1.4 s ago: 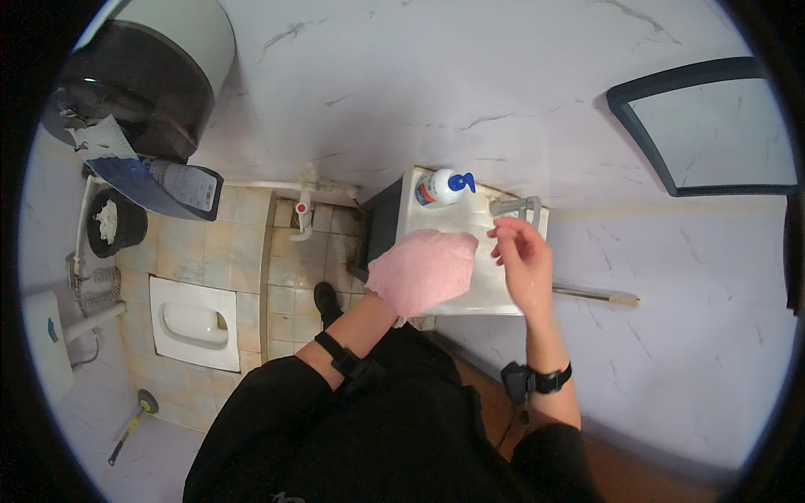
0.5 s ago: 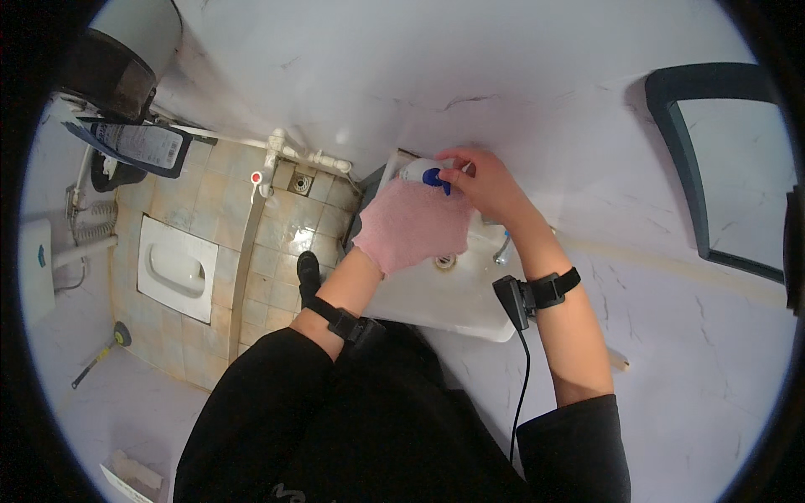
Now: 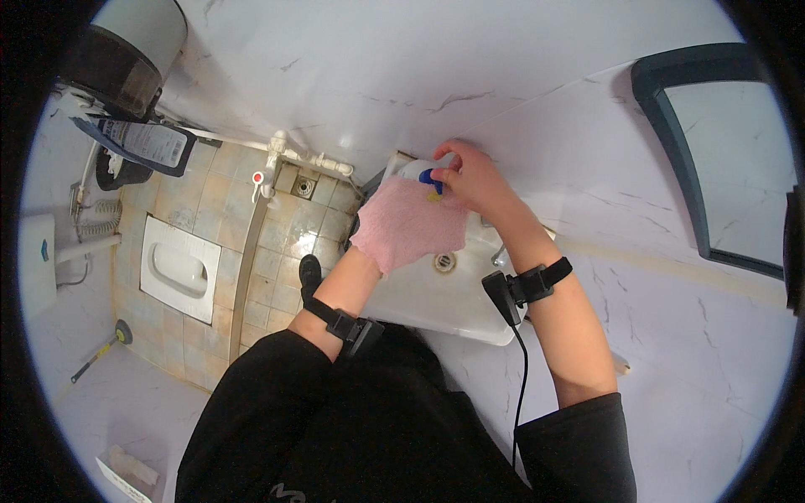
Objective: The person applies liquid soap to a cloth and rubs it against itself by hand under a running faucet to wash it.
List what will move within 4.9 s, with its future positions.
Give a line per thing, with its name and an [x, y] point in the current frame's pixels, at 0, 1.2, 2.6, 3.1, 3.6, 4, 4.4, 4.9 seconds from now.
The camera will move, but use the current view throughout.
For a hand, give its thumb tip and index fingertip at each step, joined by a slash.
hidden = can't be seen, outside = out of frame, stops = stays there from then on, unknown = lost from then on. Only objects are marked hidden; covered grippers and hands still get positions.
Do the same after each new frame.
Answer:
pink and grey cloth: [410, 224] [440, 266] [439, 272] [397, 280] [380, 284] [435, 308] [431, 300] [476, 352]
left hand: [450, 223]/[445, 217] [483, 298]/[467, 268] [482, 298]/[463, 272] [442, 299]/[439, 284] [402, 283]/[394, 264] [465, 321]/[456, 283] [456, 296]/[432, 270] [539, 363]/[555, 316]

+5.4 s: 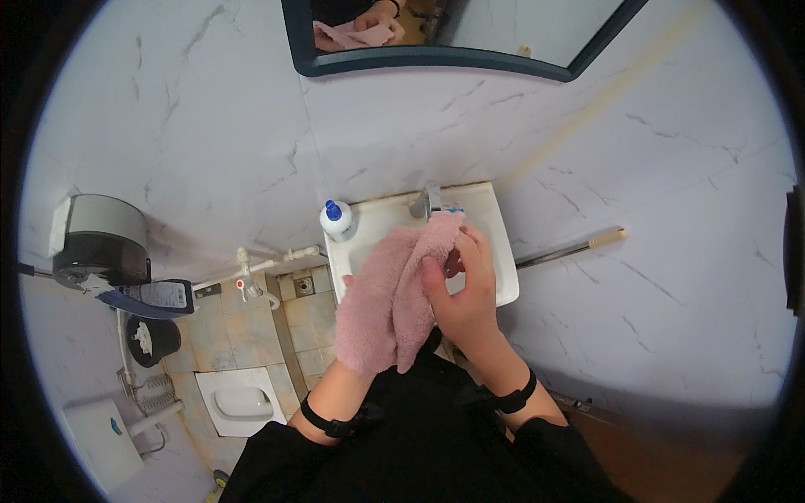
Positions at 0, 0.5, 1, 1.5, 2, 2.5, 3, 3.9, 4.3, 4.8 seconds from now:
pink and grey cloth: [394, 296] [380, 329] [383, 334] [385, 339] [384, 321] [378, 317] [376, 316] [374, 308] [386, 307] [382, 311]
left hand: [432, 292]/[424, 242] [389, 313]/[404, 268] [407, 319]/[422, 275] [405, 318]/[420, 278] [392, 292]/[416, 255] [401, 278]/[433, 269] [395, 289]/[420, 276] [402, 292]/[422, 269] [391, 270]/[419, 263] [383, 282]/[410, 270]
right hand: [424, 264]/[437, 249] [415, 266]/[421, 259] [419, 284]/[420, 269] [423, 295]/[422, 283] [405, 297]/[406, 285] [394, 291]/[398, 281] [387, 286]/[387, 275] [387, 296]/[394, 291] [388, 281]/[399, 282] [397, 252]/[406, 254]

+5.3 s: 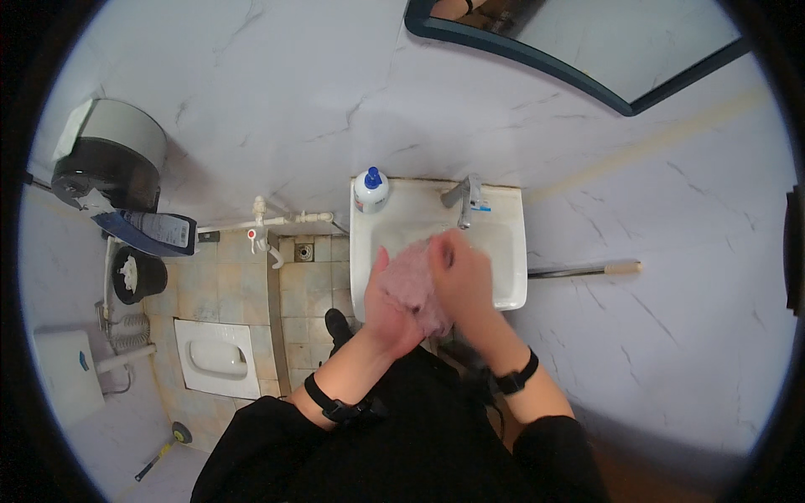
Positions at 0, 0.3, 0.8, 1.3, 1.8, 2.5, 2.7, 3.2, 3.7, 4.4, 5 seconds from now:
pink and grey cloth: [415, 282] [425, 273] [446, 290] [438, 305] [474, 272] [441, 281] [461, 263] [437, 274] [443, 281] stops
left hand: [382, 251]/[437, 241] [401, 251]/[440, 246] [432, 272]/[459, 275] [450, 325]/[474, 310] [426, 269]/[464, 269] [431, 268]/[468, 265] [425, 269]/[459, 264] [417, 262]/[454, 254] [425, 267]/[461, 263] [410, 256]/[440, 257] [414, 261]/[437, 260]
right hand: [428, 251]/[433, 252] [435, 241]/[442, 246] [450, 233]/[454, 237] [444, 261]/[451, 264] [420, 280]/[425, 276] [451, 256]/[458, 261] [429, 282]/[435, 283] [446, 263]/[450, 264] [455, 253]/[460, 255] [476, 285]/[467, 271] [496, 276]/[453, 299]

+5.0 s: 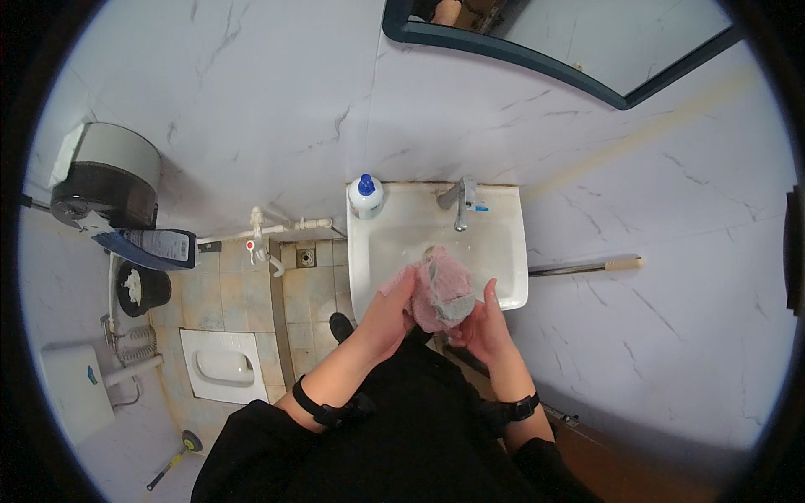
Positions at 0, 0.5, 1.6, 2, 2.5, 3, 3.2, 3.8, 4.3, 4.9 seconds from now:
pink and grey cloth: [441, 290] [448, 284] [435, 271] [440, 286] [437, 287] [436, 286] [419, 273] [432, 286] [403, 272] [420, 272]
left hand: [409, 269]/[433, 266] [443, 282]/[467, 278] [413, 275]/[442, 274] [415, 276]/[447, 276] [415, 278]/[444, 272] [410, 278]/[438, 273] [406, 279]/[433, 275] [402, 266]/[422, 264] [365, 238]/[402, 214] [421, 261]/[426, 235]
right hand: [494, 279]/[452, 303] [457, 287]/[460, 294] [433, 283]/[442, 293] [451, 270]/[461, 278] [449, 266]/[458, 272] [448, 261]/[458, 270] [424, 285]/[430, 289] [464, 269]/[457, 262] [434, 331]/[431, 314] [427, 294]/[438, 271]

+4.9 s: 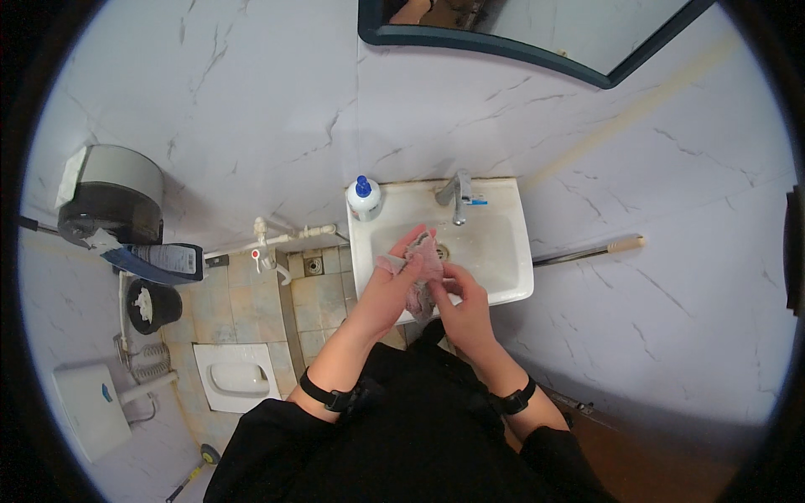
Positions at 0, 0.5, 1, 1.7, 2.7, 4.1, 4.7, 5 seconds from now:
pink and grey cloth: [420, 267] [466, 278] [492, 260] [478, 284] [434, 278] [441, 300] [444, 278] [458, 307]
left hand: [419, 255]/[423, 230] [385, 228]/[420, 233] [438, 259]/[463, 271] [425, 270]/[429, 278] [439, 279]/[453, 293] [440, 273]/[456, 272] [444, 266]/[460, 279] [452, 277]/[470, 301]
right hand: [428, 288]/[438, 265] [506, 248]/[488, 237] [562, 239]/[536, 234] [554, 246]/[521, 252] [448, 263]/[443, 266] [461, 273]/[444, 255] [453, 267]/[458, 246] [458, 278]/[453, 278]

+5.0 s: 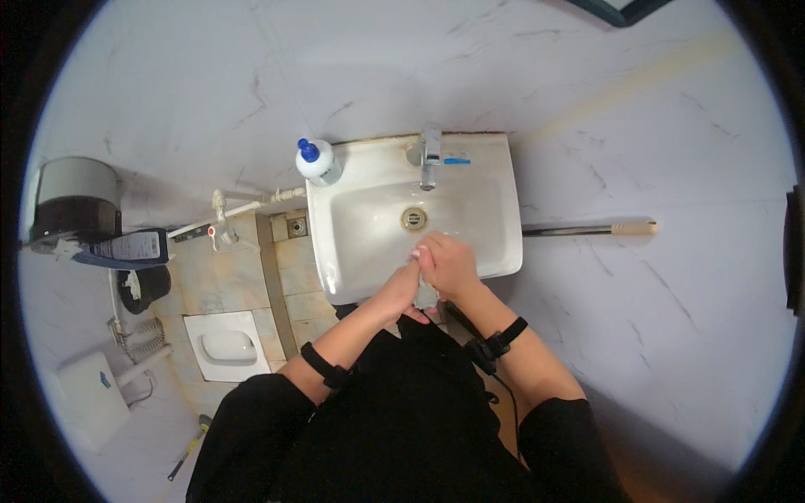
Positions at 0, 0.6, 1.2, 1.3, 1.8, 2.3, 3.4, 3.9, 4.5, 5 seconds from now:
pink and grey cloth: [424, 284] [394, 248] [350, 236] [350, 229] [369, 247] [429, 259] [427, 247] [414, 244] [412, 245] [423, 248]
left hand: [416, 250]/[439, 277] [380, 227]/[393, 237] [364, 223]/[360, 225] [365, 224]/[355, 219] [388, 245]/[375, 235] [433, 265]/[430, 237] [427, 262]/[422, 244] [412, 257]/[400, 251] [401, 254]/[398, 244] [411, 252]/[406, 240]
right hand: [424, 251]/[420, 249] [392, 232]/[402, 238] [369, 223]/[358, 231] [369, 232]/[356, 237] [416, 238]/[412, 242] [431, 227]/[403, 251] [422, 247]/[414, 264] [415, 270]/[417, 265] [420, 250]/[423, 248] [420, 266]/[426, 267]

